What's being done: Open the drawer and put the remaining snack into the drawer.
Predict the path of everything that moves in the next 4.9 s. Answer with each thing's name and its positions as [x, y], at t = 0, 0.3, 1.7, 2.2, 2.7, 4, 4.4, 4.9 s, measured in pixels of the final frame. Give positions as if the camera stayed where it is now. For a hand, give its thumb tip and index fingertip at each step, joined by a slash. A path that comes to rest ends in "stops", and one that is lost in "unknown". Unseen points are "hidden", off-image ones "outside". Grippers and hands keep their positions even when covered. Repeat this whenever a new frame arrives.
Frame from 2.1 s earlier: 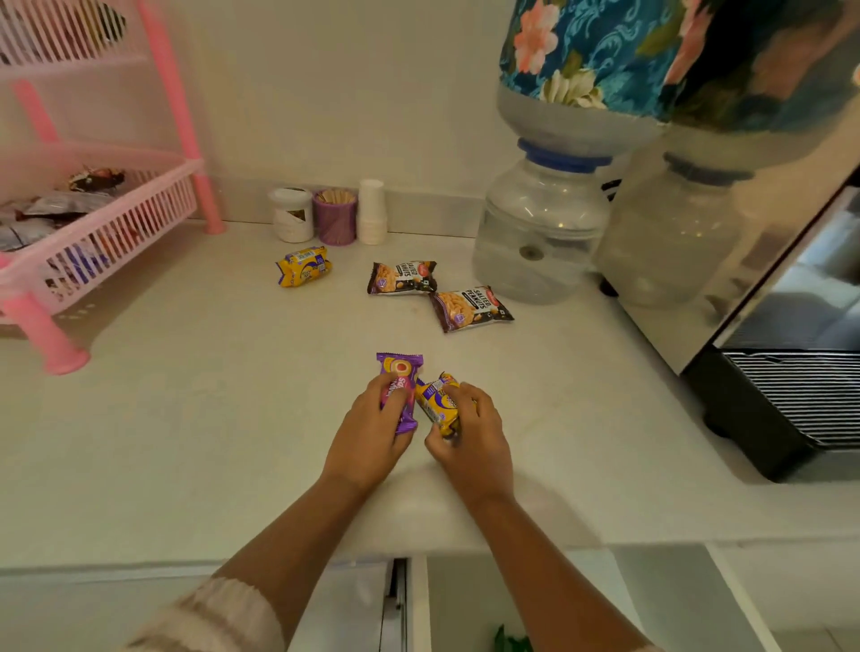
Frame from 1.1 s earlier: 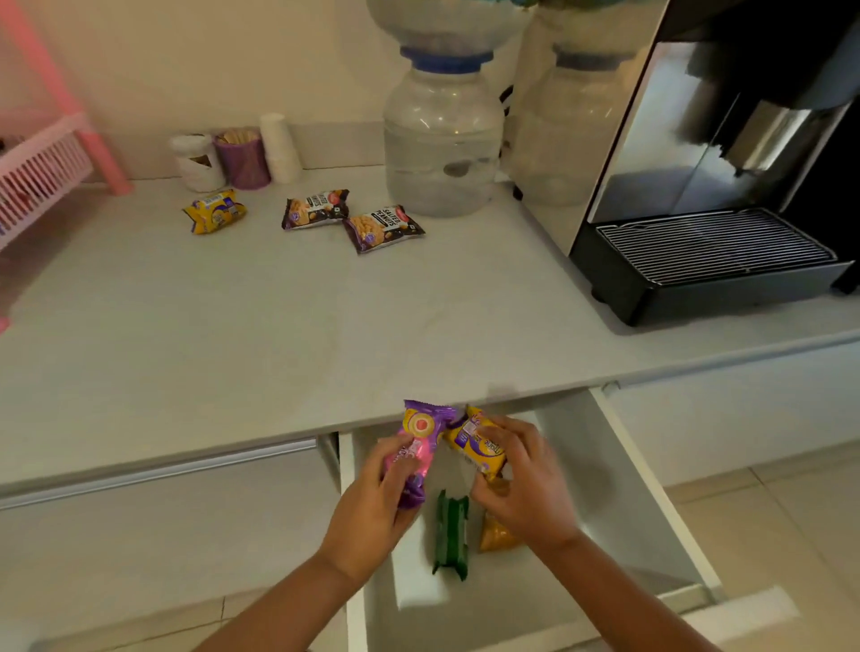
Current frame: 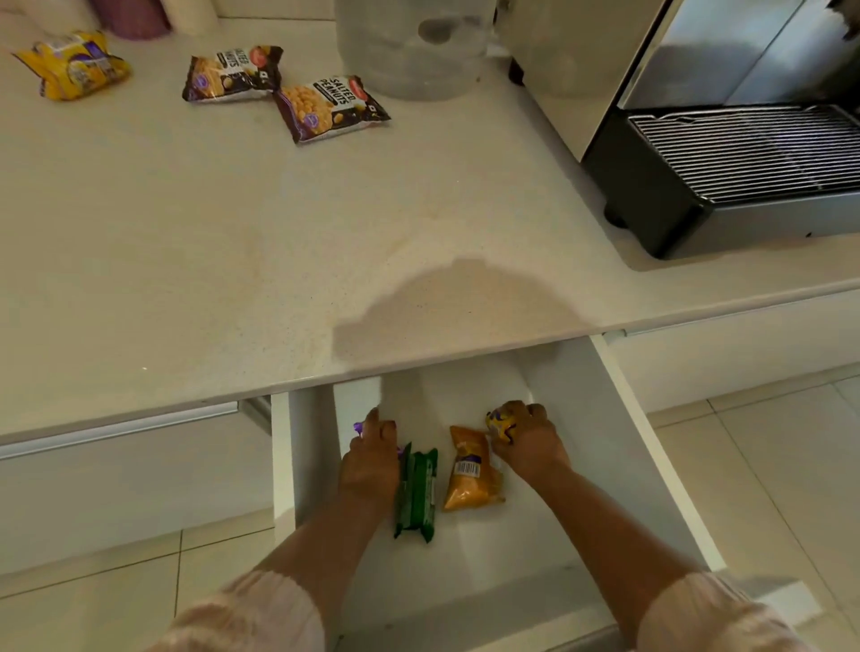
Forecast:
purple biscuit packet: [368, 434] [383, 430] [384, 455] stops
yellow snack packet: [73, 66] [73, 66] [73, 66] [73, 66] [73, 66] [107, 116] [118, 160] [133, 171]
salted peanuts packet: [331, 108] [331, 108] [331, 108] [331, 108] [331, 108] [285, 101] stops
left hand: [386, 455]/[389, 414] [392, 464]/[390, 416] [148, 294]/[136, 246] [105, 184]/[78, 150] [92, 114]/[28, 61] [111, 150]/[86, 101] [123, 201]/[99, 149] [132, 208]/[108, 157]
right hand: [496, 441]/[506, 408] [502, 449]/[518, 411] [258, 281]/[284, 235] [279, 181]/[302, 158] [286, 146]/[312, 123] [297, 168]/[296, 160] [275, 182]/[282, 175] [277, 177]/[301, 148]

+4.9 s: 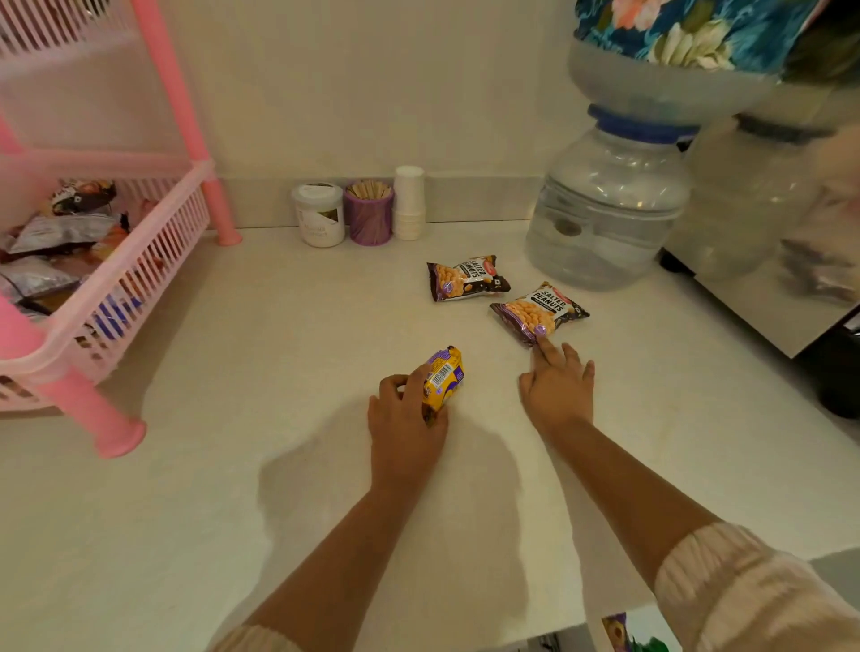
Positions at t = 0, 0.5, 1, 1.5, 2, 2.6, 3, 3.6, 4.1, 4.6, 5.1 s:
yellow snack packet: [442, 378] [443, 379] [443, 377] [444, 378] [456, 390] [547, 467] [722, 650] [666, 625] [633, 583] [644, 582] [654, 599]
salted peanuts packet: [540, 313] [540, 313] [543, 311] [601, 398] [602, 398] [604, 457] [852, 636] [746, 617] [710, 589] [715, 584] outside
left hand: [441, 409]/[425, 367] [441, 407]/[425, 366] [442, 404]/[423, 365] [442, 410]/[429, 367] [451, 422]/[442, 376] [543, 509]/[532, 445] outside/[715, 629] [671, 644]/[649, 593] [650, 572]/[631, 547] [658, 595]/[627, 567] [730, 600]/[723, 592]
right hand: [531, 371]/[539, 343] [518, 375]/[521, 357] [511, 365]/[537, 343] [626, 447]/[619, 430] [563, 436]/[580, 402] [595, 516]/[585, 462] outside/[836, 645] [741, 645]/[722, 606] [695, 626]/[685, 588] [705, 615]/[695, 565] [761, 534]/[743, 526]

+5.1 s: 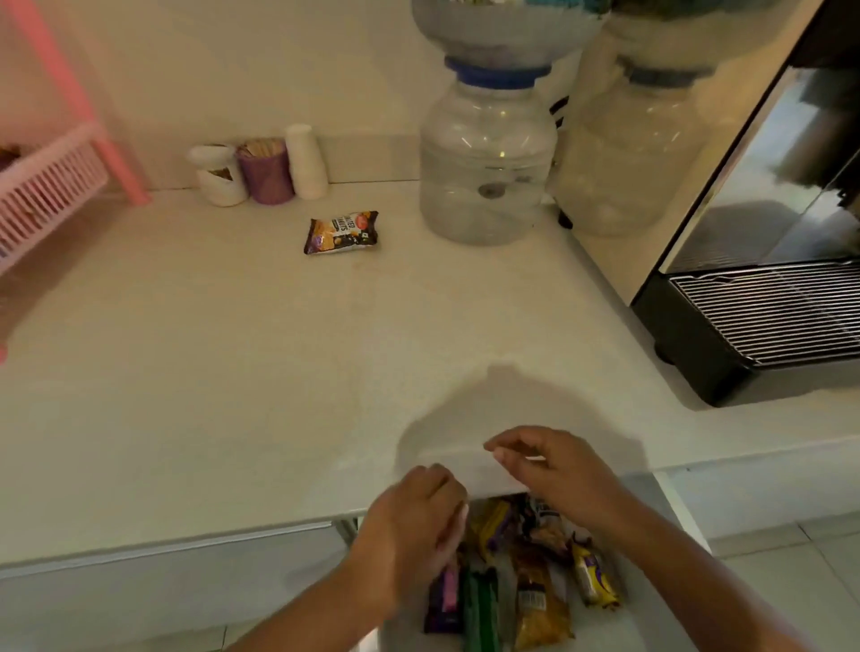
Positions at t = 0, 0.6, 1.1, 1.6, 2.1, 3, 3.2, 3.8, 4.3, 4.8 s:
salted peanuts packet: [341, 233] [341, 233] [341, 233] [341, 233] [339, 230] [345, 260] [342, 286] [384, 394] [455, 601] [439, 519]
left hand: [450, 506]/[452, 501] [187, 430]/[169, 395] [191, 417]/[162, 376] [192, 416]/[170, 374] [192, 416]/[165, 375] [197, 417]/[173, 378] [196, 416]/[173, 378] [310, 433]/[290, 396] [323, 436]/[306, 397] [322, 438]/[307, 397]
right hand: [483, 450]/[470, 443] [358, 355]/[370, 325] [357, 289]/[372, 270] [362, 264]/[375, 241] [316, 259]/[330, 216] [327, 289]/[332, 258] [330, 323]/[329, 291] [382, 436]/[391, 388] outside/[444, 595] [415, 520]/[426, 494]

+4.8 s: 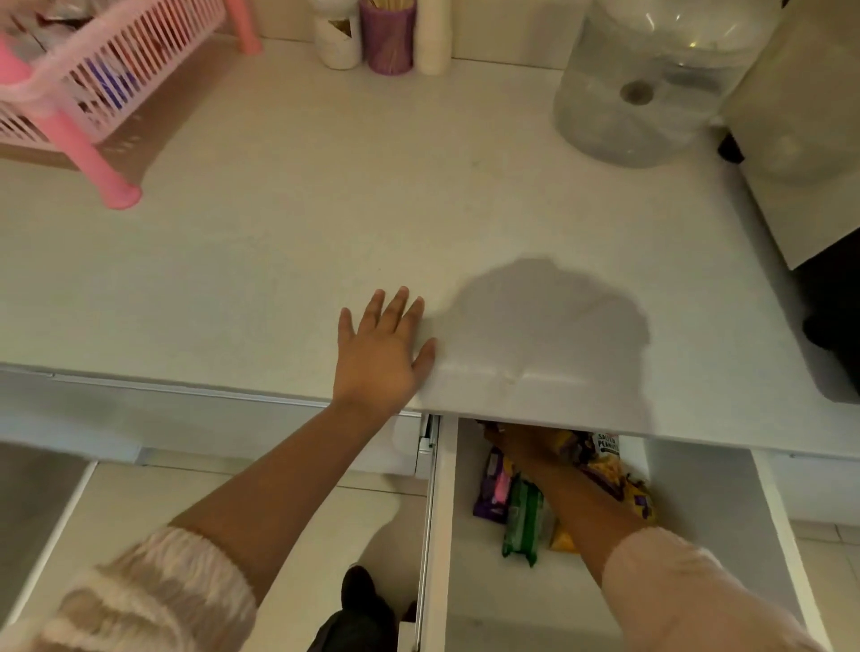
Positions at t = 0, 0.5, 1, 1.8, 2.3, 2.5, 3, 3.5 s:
salted peanuts packet: [505, 434] [496, 429] [500, 460] [500, 460] hidden hidden hidden hidden
white drawer: [605, 551] [605, 551] [605, 551] [610, 551] [615, 472] [607, 457] [597, 463] [591, 480]
left hand: [429, 337]/[415, 294] [437, 343]/[413, 300] [482, 514]/[476, 440] outside [497, 553]/[502, 490] [494, 499]/[499, 439] [445, 464]/[477, 427] [460, 503]/[446, 430]
right hand: [482, 429]/[494, 409] [504, 455]/[514, 429] [546, 606]/[559, 543] outside [556, 550]/[571, 479] [570, 496]/[574, 442] [570, 494]/[568, 434] [523, 558]/[522, 473]

